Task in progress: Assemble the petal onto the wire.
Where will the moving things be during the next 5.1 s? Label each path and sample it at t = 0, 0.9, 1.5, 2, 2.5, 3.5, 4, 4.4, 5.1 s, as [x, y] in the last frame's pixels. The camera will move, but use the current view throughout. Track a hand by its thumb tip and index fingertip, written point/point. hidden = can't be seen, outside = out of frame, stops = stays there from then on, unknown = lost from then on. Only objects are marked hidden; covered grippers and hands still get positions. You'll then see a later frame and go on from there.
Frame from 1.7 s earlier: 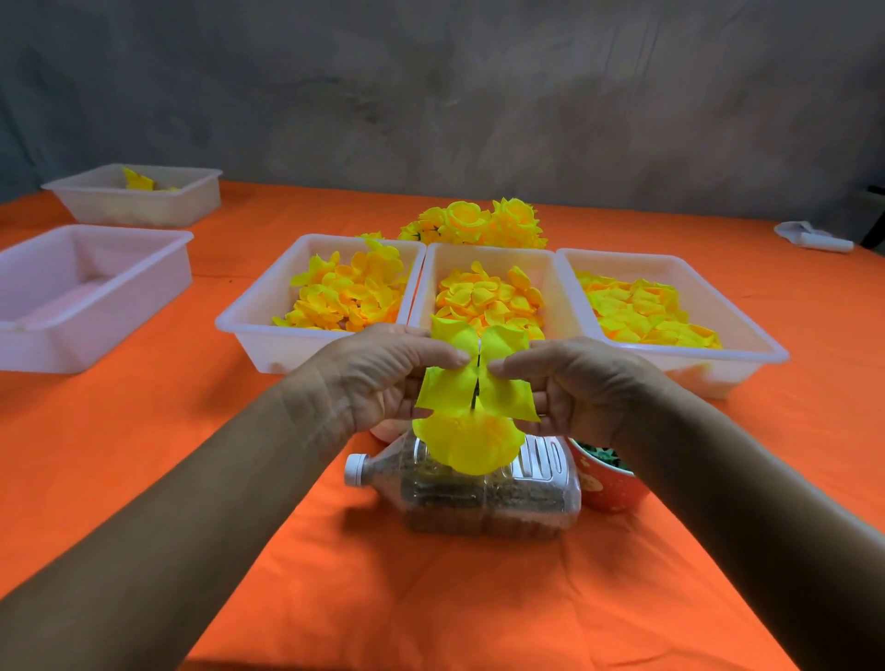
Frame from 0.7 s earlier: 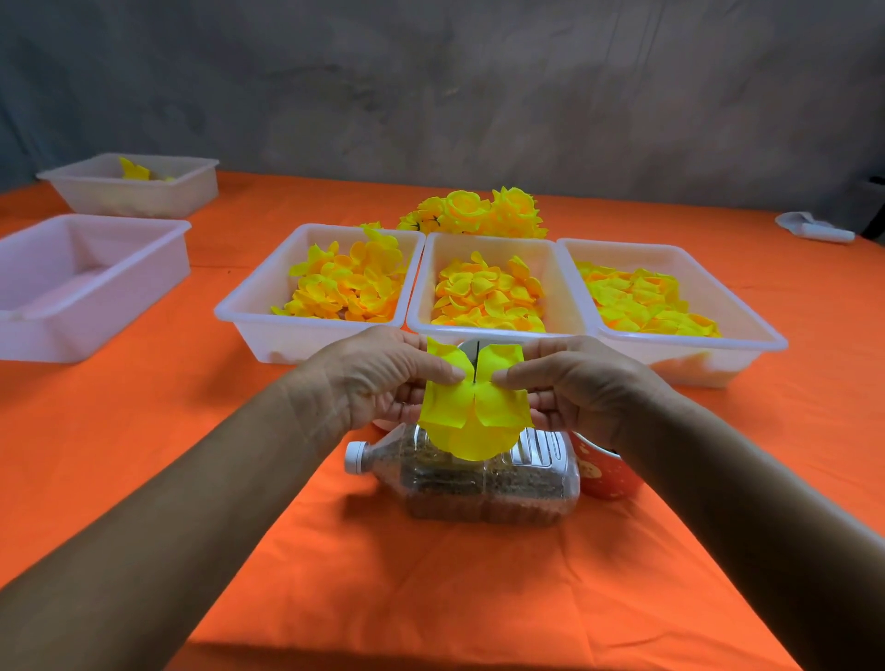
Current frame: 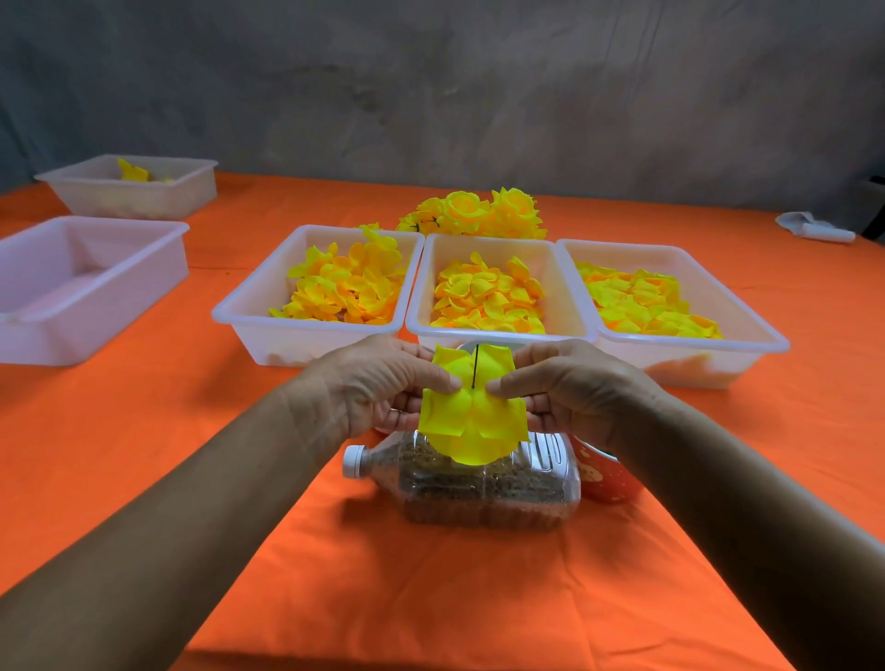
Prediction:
yellow four-lobed fabric petal: [473, 390] [472, 402] [474, 407] stops
yellow four-lobed fabric petal: hidden hidden hidden hidden hidden [670, 253] [572, 283] [540, 292] [488, 306]
left hand: [461, 391]/[457, 378] [462, 409]/[457, 394] [471, 396]/[486, 391] [498, 403]/[474, 401] [492, 400]/[477, 402] [492, 402]/[475, 403] [494, 403]/[479, 397] [489, 398]/[478, 379] [481, 291]/[474, 291]
right hand: [481, 395]/[482, 364] [474, 409]/[479, 389] [476, 409]/[486, 391] [565, 310]/[568, 307] [622, 323]/[615, 309] [680, 250]/[697, 251] [570, 277]/[578, 276] [544, 280]/[552, 287] [517, 313]/[496, 289]

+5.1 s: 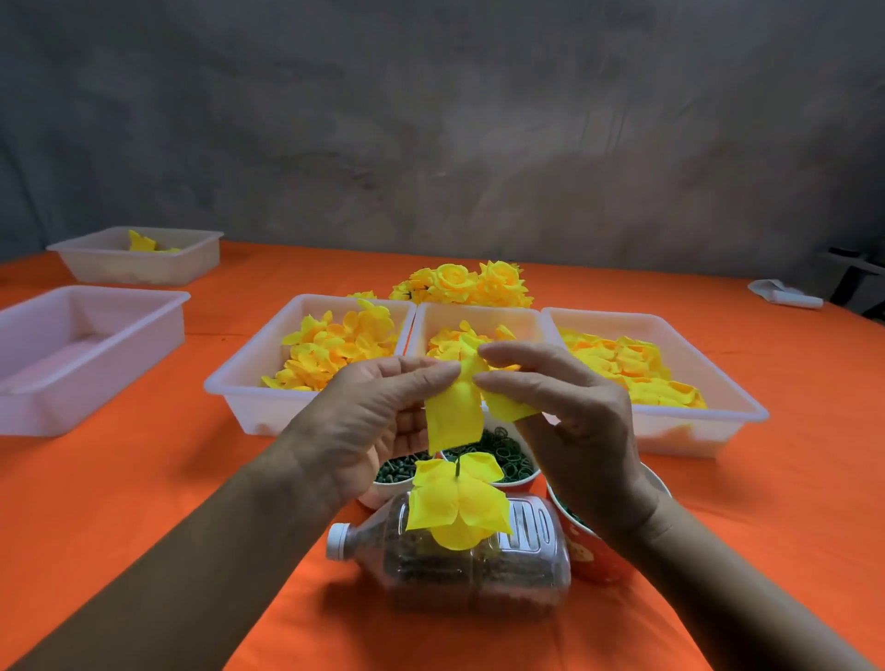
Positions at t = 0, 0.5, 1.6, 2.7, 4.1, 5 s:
yellow four-lobed fabric petal: [470, 387] [466, 368] [465, 416] [462, 424] [459, 467] [457, 470]
left hand: [461, 376]/[458, 371] [444, 371]/[436, 339] [461, 418]/[446, 390] [464, 431]/[448, 401] [447, 456]/[436, 437] [448, 462]/[436, 437]
right hand: [498, 393]/[477, 371] [488, 376]/[477, 360] [457, 415]/[459, 407] [460, 428]/[464, 397] [462, 466]/[459, 449] [455, 469]/[451, 442]

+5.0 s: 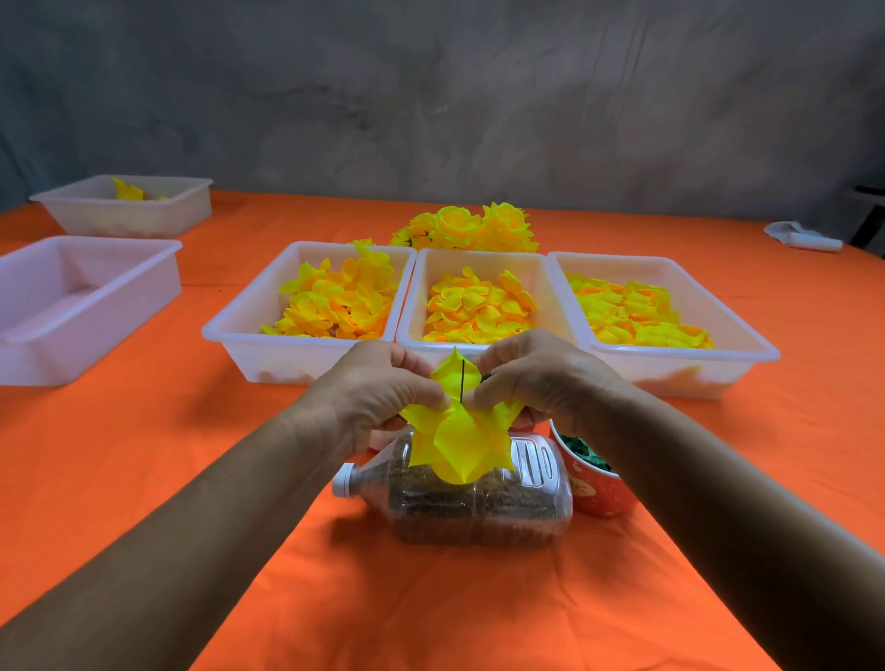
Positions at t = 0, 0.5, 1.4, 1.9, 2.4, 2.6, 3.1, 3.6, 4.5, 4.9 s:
yellow four-lobed fabric petal: [460, 410] [460, 418] [464, 433] [471, 430] [483, 423] [482, 418] [478, 416] [476, 423] [472, 433] [472, 430]
yellow four-lobed fabric petal: hidden hidden hidden hidden hidden hidden hidden [620, 292] [645, 285] [631, 286]
left hand: [450, 402]/[439, 377] [449, 413]/[438, 389] [489, 411]/[478, 399] [485, 419]/[467, 414] [487, 422]/[464, 421] [486, 423]/[464, 421] [486, 416]/[466, 419] stops
right hand: [458, 408]/[454, 383] [463, 416]/[459, 391] [464, 412]/[474, 385] [524, 389]/[522, 370] [603, 325]/[596, 306] [604, 331]/[597, 327] [601, 321]/[588, 317] [615, 310]/[627, 295] [652, 293]/[651, 288] [637, 288]/[627, 284]

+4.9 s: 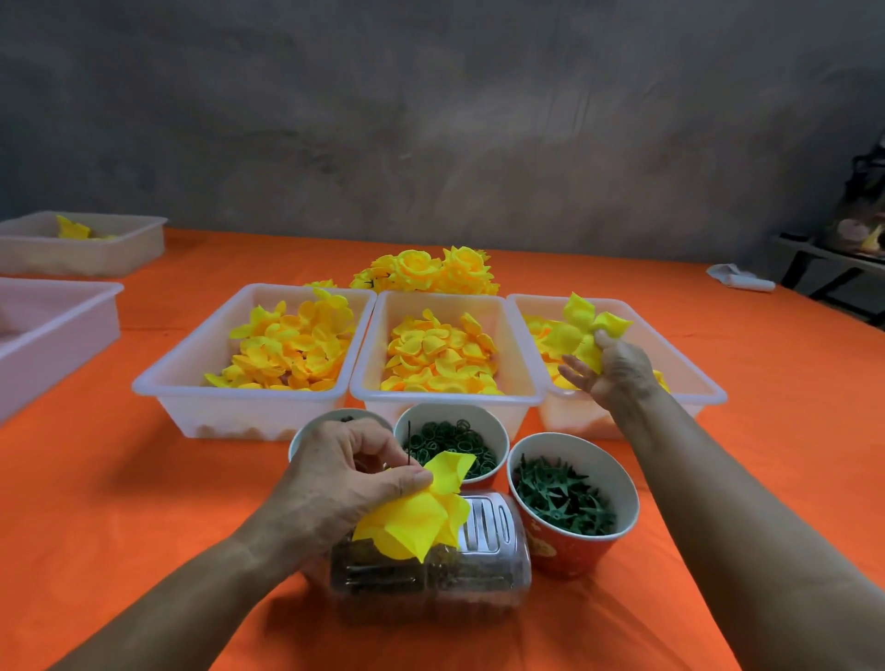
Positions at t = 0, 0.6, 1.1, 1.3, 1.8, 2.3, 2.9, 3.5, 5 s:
yellow four-lobed fabric petal: [413, 504] [409, 509] [393, 505] stops
yellow four-lobed fabric petal: [585, 331] [510, 337] [442, 386] [419, 401] [412, 402] [408, 410] [411, 415] [409, 423] [414, 446]
left hand: [436, 478]/[409, 483] [422, 488]/[419, 468] [355, 366]/[384, 386] [402, 369]/[410, 398] [412, 404]/[415, 395] [412, 405]/[404, 401] [409, 414]/[407, 408] [407, 421]/[407, 417] [406, 445]/[407, 436]
right hand: [590, 332]/[581, 329] [511, 335]/[505, 322] [459, 395]/[444, 382] [433, 412]/[408, 393] [418, 416]/[405, 400] [414, 419]/[417, 399] [415, 426]/[428, 384] [412, 429]/[423, 401] [412, 437]/[416, 391]

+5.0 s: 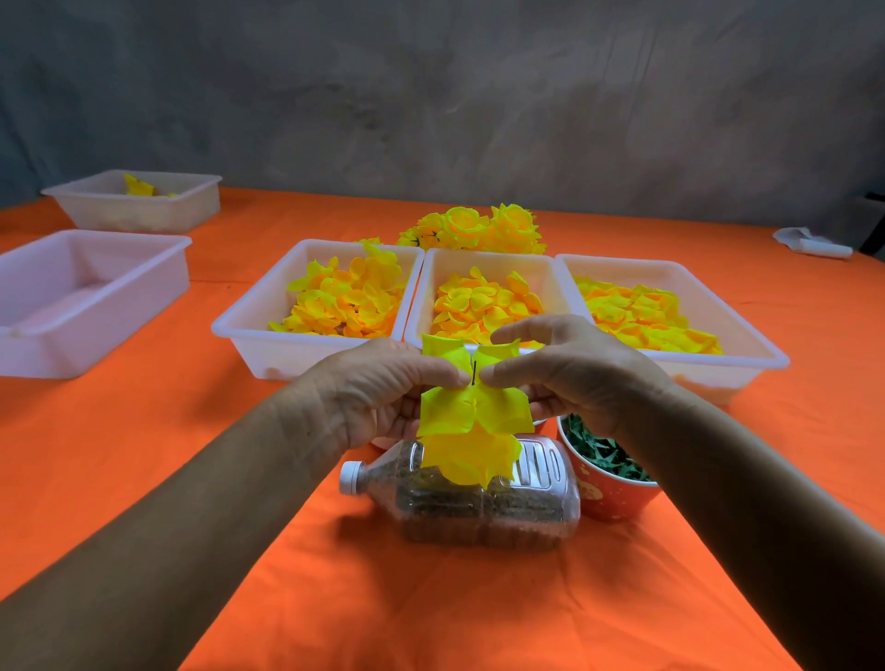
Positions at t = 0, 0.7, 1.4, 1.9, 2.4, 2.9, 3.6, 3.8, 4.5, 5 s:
yellow four-lobed fabric petal: [474, 387] [471, 402] [470, 404] [471, 410] [469, 415] [469, 418] [470, 432] [470, 434] [475, 431] [479, 432]
left hand: [467, 386]/[467, 378] [463, 395]/[454, 392] [460, 400]/[449, 387] [459, 411]/[447, 393] [457, 419]/[448, 409] [459, 425]/[445, 420] [487, 416]/[471, 406] [484, 417]/[466, 417] [477, 422]/[479, 415] [482, 425]/[474, 421]
right hand: [474, 378]/[476, 338] [469, 394]/[474, 349] [478, 397]/[480, 359] [477, 404]/[478, 363] [474, 410]/[478, 368] [472, 418]/[482, 375] [465, 416]/[460, 402] [460, 418]/[460, 404] [613, 410]/[606, 396] [599, 430]/[595, 428]

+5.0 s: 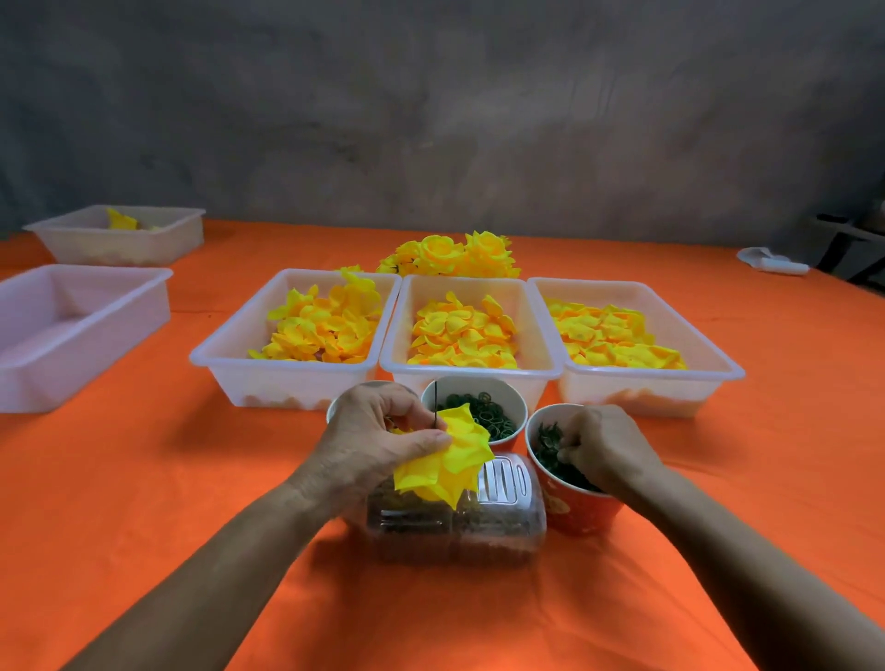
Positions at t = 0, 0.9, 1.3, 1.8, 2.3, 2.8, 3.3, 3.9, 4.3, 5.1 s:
green star-shaped plastic calyx: hidden [552, 391] [490, 371] [431, 362] [420, 380] [424, 380] [426, 382] [437, 400] [436, 411] [433, 429]
left hand: [448, 441]/[437, 437] [450, 440]/[438, 437] [451, 437]/[440, 436] [453, 413]/[440, 420] [443, 395]/[449, 387] [447, 398]/[449, 395] [415, 367]/[436, 386] [431, 388]/[433, 394] [432, 395]/[428, 401] [433, 416]/[427, 419]
right hand: [566, 443]/[563, 442] [563, 397]/[560, 390] [503, 383]/[487, 365] [433, 367]/[428, 347] [428, 390]/[422, 374] [434, 393]/[425, 375] [434, 389]/[426, 372] [439, 398]/[426, 391] [437, 400]/[424, 396] [420, 429]/[420, 418]

